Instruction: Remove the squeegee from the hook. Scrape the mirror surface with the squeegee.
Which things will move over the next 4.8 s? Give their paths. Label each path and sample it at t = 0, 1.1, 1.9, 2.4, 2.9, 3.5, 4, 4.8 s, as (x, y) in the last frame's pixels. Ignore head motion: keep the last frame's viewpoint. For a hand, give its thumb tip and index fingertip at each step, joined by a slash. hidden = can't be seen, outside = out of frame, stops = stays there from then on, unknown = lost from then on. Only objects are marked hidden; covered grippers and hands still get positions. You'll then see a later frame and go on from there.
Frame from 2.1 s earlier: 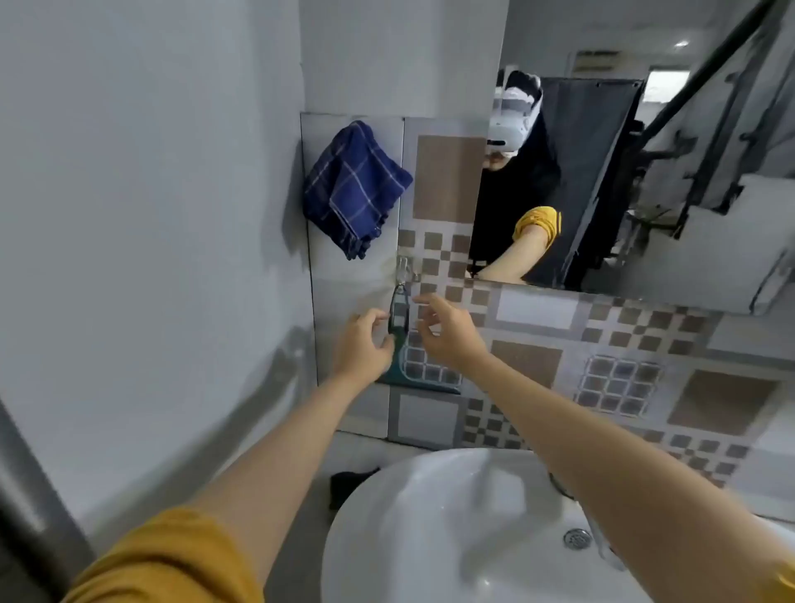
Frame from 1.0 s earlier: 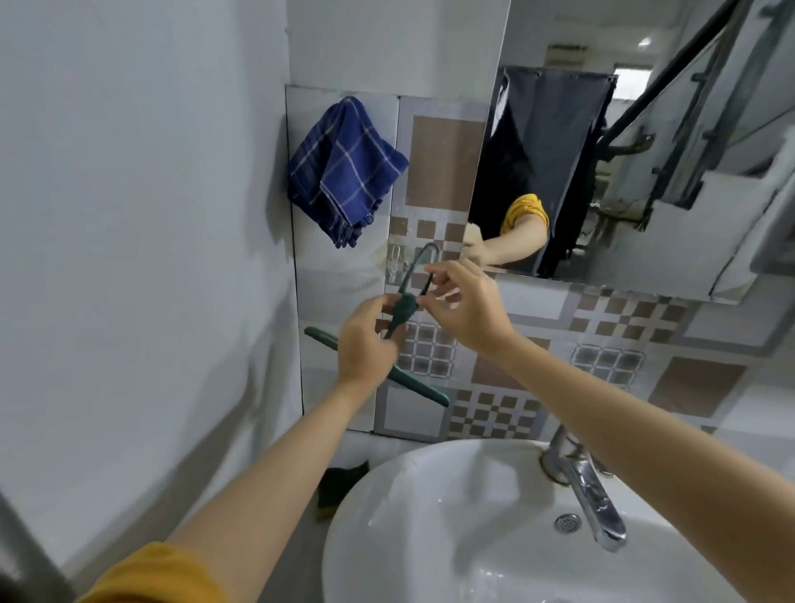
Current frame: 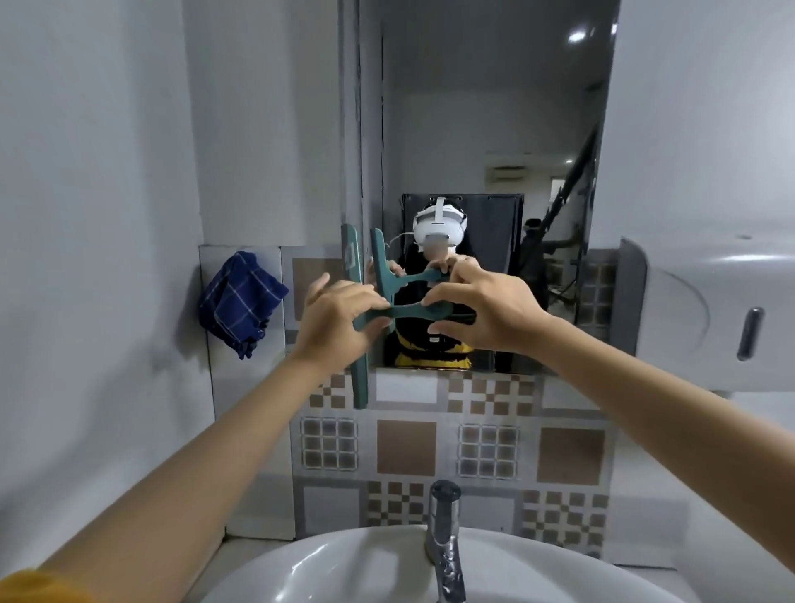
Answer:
teal squeegee: (386, 313) (365, 30) (429, 31) (532, 34) (605, 45) (577, 7) (544, 54) (404, 117)
left hand: (390, 319)/(384, 305) (355, 247)/(344, 181) (366, 231)/(337, 196) (359, 244)/(328, 203) (362, 224)/(332, 198) (336, 255)/(337, 198) (351, 251)/(339, 182) (342, 298)/(346, 233)
right hand: (431, 327)/(425, 300) (396, 25)/(387, 13) (464, 32)/(453, 18) (577, 33)/(566, 23) (646, 50)/(645, 46) (607, 15)/(609, 15) (557, 71)/(562, 69) (399, 139)/(415, 129)

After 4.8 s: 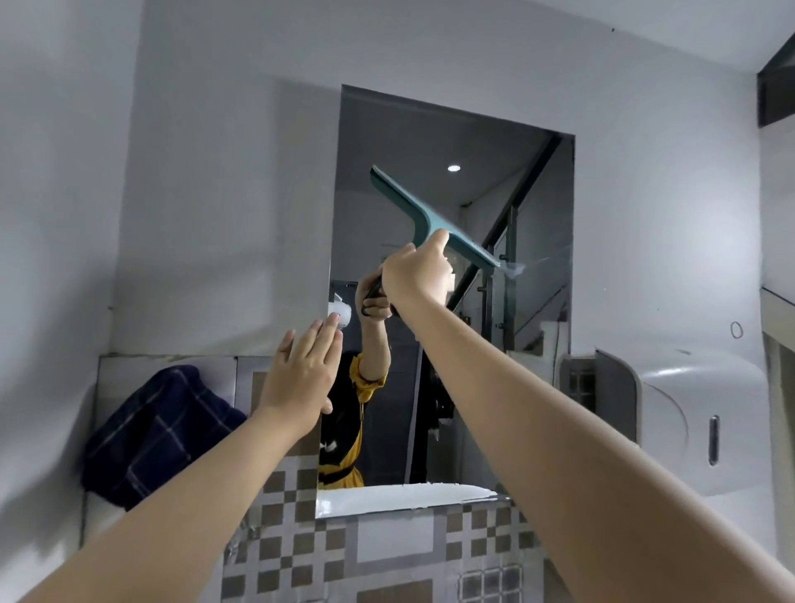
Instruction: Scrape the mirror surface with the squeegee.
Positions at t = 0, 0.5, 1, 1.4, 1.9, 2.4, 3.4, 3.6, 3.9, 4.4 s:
teal squeegee: (431, 228) (399, 241) (393, 254) (426, 263) (490, 280) (526, 292) (547, 303) (541, 309) (525, 321) (461, 336)
left hand: (317, 424)/(327, 340) (318, 417)/(321, 338) (312, 428)/(316, 348) (318, 415)/(317, 345) (311, 400)/(320, 345) (311, 407)/(320, 345) (312, 423)/(316, 350) (314, 419)/(317, 346) (317, 436)/(320, 361) (315, 458)/(320, 374)
right hand: (417, 247)/(429, 238) (381, 273)/(386, 269) (392, 298)/(398, 293) (455, 301)/(453, 281) (526, 317)/(522, 296) (564, 326)/(558, 310) (568, 342)/(569, 332) (550, 343)/(553, 337) (524, 345)/(525, 343) (438, 352)/(443, 357)

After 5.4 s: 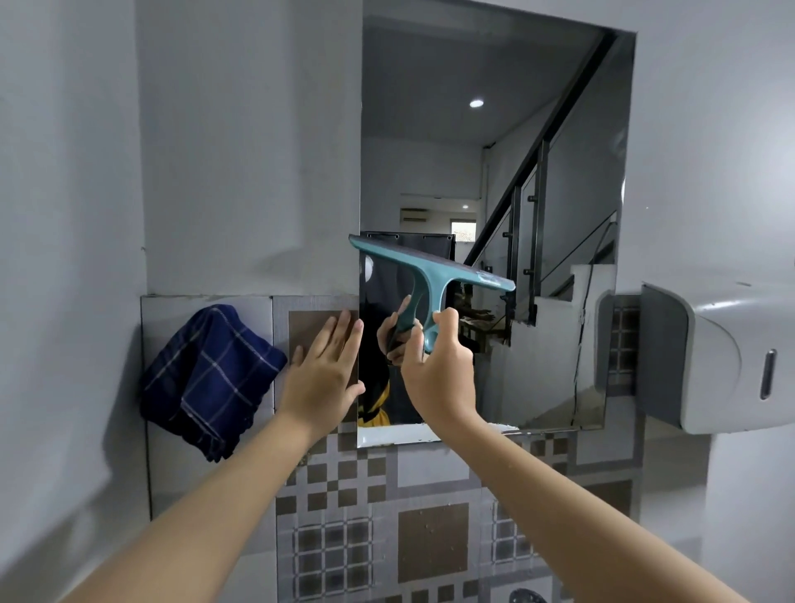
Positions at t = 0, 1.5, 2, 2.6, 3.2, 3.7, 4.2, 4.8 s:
teal squeegee: (436, 281) (567, 321) (580, 342) (568, 369) (502, 374) (446, 381) (438, 389) (452, 391)
left hand: (360, 386)/(356, 322) (359, 392)/(356, 327) (357, 388)/(354, 324) (358, 389)/(355, 326) (362, 421)/(356, 344) (364, 431)/(353, 356) (357, 452)/(348, 380) (357, 449)/(347, 383)
right hand: (416, 325)/(427, 320) (604, 370)/(601, 346) (603, 397)/(605, 376) (570, 395)/(571, 393) (489, 398)/(493, 398) (415, 414)/(426, 412) (426, 447)/(435, 433) (457, 457)/(464, 431)

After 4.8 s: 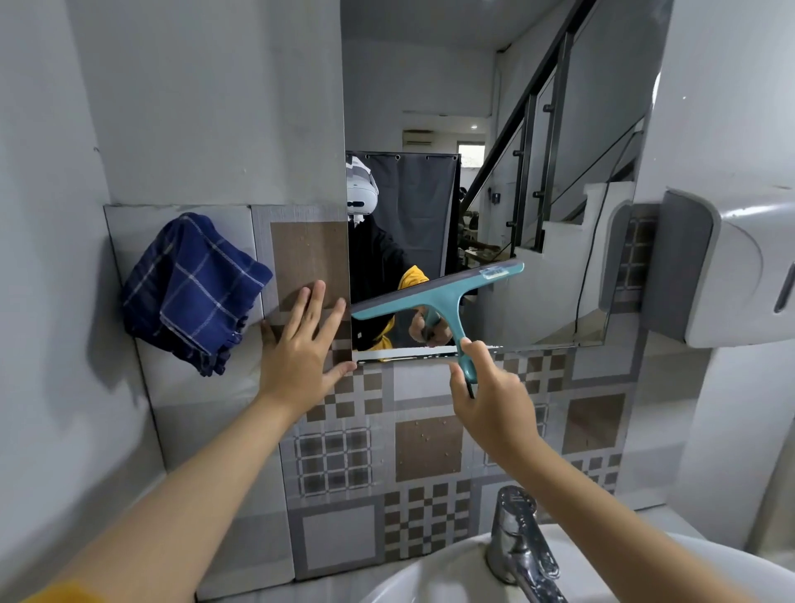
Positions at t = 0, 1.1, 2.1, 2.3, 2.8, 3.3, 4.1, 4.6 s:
teal squeegee: (448, 307) (519, 331) (572, 362) (565, 362) (520, 362) (444, 376) (412, 394) (426, 406)
left hand: (353, 365)/(339, 301) (352, 365)/(339, 302) (351, 365)/(338, 302) (353, 367)/(340, 303) (354, 365)/(339, 302) (353, 364)/(338, 301) (322, 379)/(319, 308) (327, 382)/(318, 309)
right hand: (452, 370)/(460, 347) (547, 382)/(548, 362) (583, 410)/(587, 404) (577, 398)/(574, 400) (524, 397)/(520, 400) (434, 407)/(435, 406) (402, 439)/(405, 435) (418, 452)/(425, 445)

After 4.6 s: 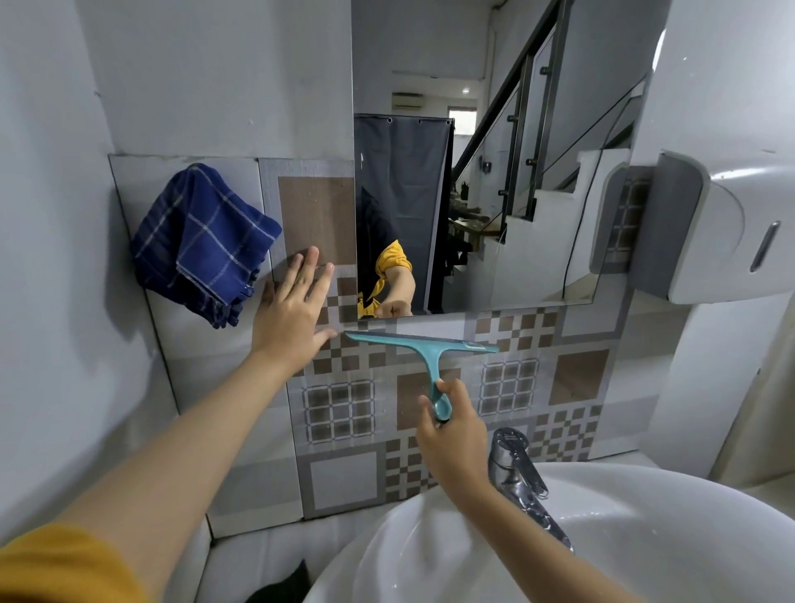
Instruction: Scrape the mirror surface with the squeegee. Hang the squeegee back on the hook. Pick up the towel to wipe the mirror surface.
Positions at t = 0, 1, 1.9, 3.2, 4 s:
teal squeegee: (431, 354) (367, 444) (291, 447) (299, 432) (299, 432)
left hand: (334, 336)/(325, 266) (393, 440)/(410, 430) (296, 443)/(294, 413) (174, 202)/(169, 188) (176, 206)/(177, 189)
right hand: (423, 397)/(429, 391) (452, 446)/(437, 423) (302, 376)/(308, 323) (244, 213)/(246, 182) (220, 170)/(203, 151)

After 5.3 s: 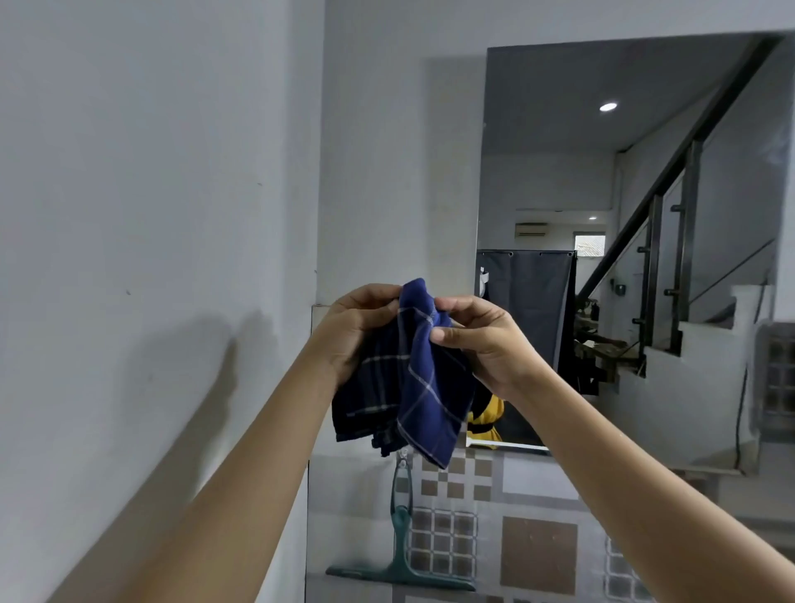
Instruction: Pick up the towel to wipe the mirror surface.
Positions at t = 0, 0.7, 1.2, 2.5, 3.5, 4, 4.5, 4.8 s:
blue plaid towel: (410, 375) (453, 391) (440, 393) (462, 381) (570, 328) (690, 65) (656, 87) (622, 84)
left hand: (406, 308)/(411, 296) (432, 313)/(435, 310) (421, 314)/(441, 307) (437, 345)/(432, 323) (547, 270)/(546, 256) (513, 271)/(497, 180) (499, 281)/(489, 187) (499, 278)/(489, 187)
right hand: (438, 343)/(433, 310) (444, 342)/(436, 319) (442, 345)/(447, 331) (470, 332)/(474, 321) (596, 276)/(589, 261) (681, 16)/(701, 4) (605, 72)/(610, 59) (581, 66)/(581, 49)

